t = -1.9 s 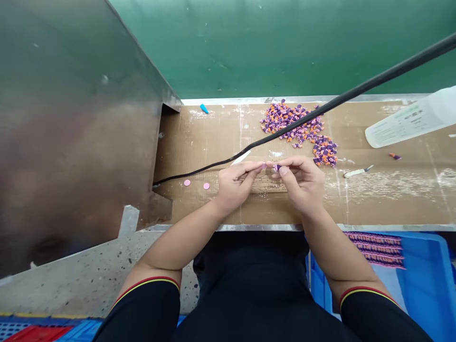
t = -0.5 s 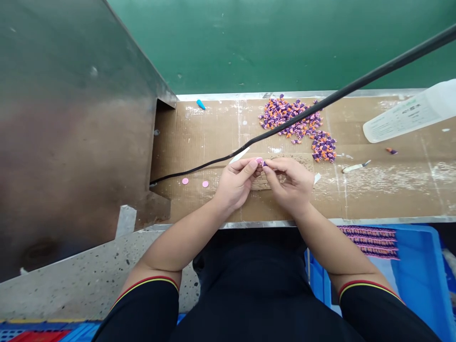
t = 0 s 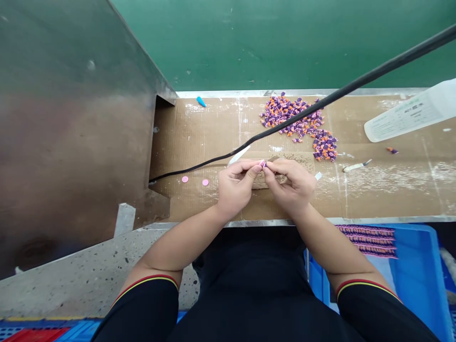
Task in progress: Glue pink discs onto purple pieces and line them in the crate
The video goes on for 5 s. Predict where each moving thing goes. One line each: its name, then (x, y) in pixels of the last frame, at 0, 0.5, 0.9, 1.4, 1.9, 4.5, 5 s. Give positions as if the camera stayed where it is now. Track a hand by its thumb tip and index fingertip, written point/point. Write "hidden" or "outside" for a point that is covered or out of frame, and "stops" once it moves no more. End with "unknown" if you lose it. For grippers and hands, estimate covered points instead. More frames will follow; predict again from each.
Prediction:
pink disc: (261, 164) (262, 164) (328, 166) (350, 185) (417, 252) hidden hidden
purple and orange piece: (264, 164) (265, 164) (333, 167) (353, 186) (421, 255) hidden hidden
left hand: (265, 165)/(266, 164) (264, 166)/(266, 163) (263, 167)/(268, 157) (265, 163)/(265, 163) (281, 170)/(268, 165) (78, 183)/(91, 171) unknown
right hand: (265, 167)/(261, 169) (263, 167)/(261, 168) (330, 169)/(324, 168) (354, 188)/(352, 183) (417, 248)/(417, 249) unknown

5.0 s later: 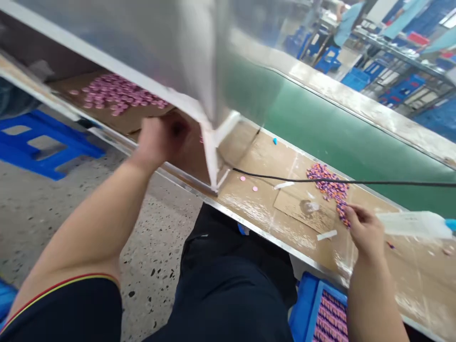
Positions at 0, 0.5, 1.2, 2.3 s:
pink disc: hidden hidden (296, 214) (304, 223)
purple and orange piece: hidden (315, 202) (308, 226) (305, 226)
right hand: (344, 206)/(342, 207) (318, 205)/(311, 205) (307, 227)/(308, 225) (303, 228)/(308, 226)

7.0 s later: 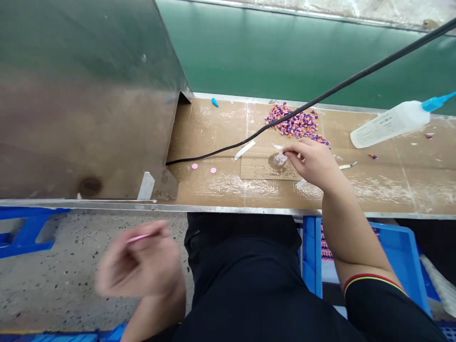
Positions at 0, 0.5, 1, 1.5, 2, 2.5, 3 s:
pink disc: (138, 238) (254, 190) (261, 194) (262, 198) (255, 190) (259, 193) (263, 191)
purple and orange piece: (282, 153) (274, 187) (279, 195) (282, 189) (267, 196) (263, 195) (266, 192)
left hand: (129, 223)/(134, 218) (253, 191)/(251, 180) (260, 198)/(267, 198) (262, 202)/(266, 201) (254, 190)/(255, 192) (258, 195)/(257, 193) (261, 198)/(262, 191)
right hand: (286, 153)/(280, 156) (276, 188)/(273, 187) (283, 193)/(278, 192) (281, 190)/(278, 192) (268, 199)/(267, 195) (264, 198)/(262, 196) (264, 197)/(265, 195)

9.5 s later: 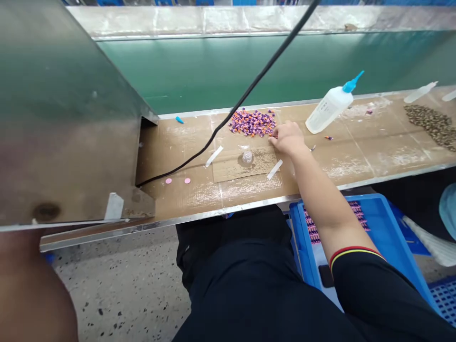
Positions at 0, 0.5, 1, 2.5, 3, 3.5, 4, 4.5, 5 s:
pink disc: hidden (162, 231) (213, 184) (217, 181) (222, 182) (226, 183) (227, 183) (228, 181) (262, 187)
purple and orange piece: hidden (273, 134) (247, 156) (221, 183) (225, 184) (228, 185) (229, 184) (231, 183) (264, 187)
right hand: (266, 138)/(273, 137) (271, 135)/(270, 137) (249, 155)/(248, 158) (225, 185)/(220, 185) (227, 186)/(222, 184) (229, 187)/(225, 187) (231, 185)/(226, 185) (234, 183)/(228, 183) (264, 182)/(260, 188)

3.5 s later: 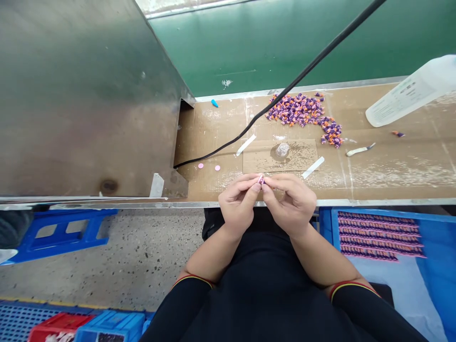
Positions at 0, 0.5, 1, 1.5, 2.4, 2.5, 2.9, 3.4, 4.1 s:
pink disc: (260, 179) (261, 178) (262, 176) (294, 184) (372, 235) (379, 240) (406, 257) stops
purple and orange piece: (262, 181) (263, 180) (264, 179) (297, 185) (375, 236) (382, 240) (409, 258) stops
left hand: (258, 183)/(259, 181) (260, 186)/(262, 179) (258, 187)/(264, 178) (259, 187)/(263, 181) (264, 185)/(268, 184) (267, 183)/(272, 180) (286, 181)/(287, 180) stops
right hand: (264, 184)/(259, 183) (266, 181)/(261, 181) (268, 179)/(263, 179) (298, 180)/(292, 185) (455, 233)/outside (436, 243)/(441, 250) (408, 262)/(403, 260) (407, 263)/(401, 261) (410, 259)/(402, 258)

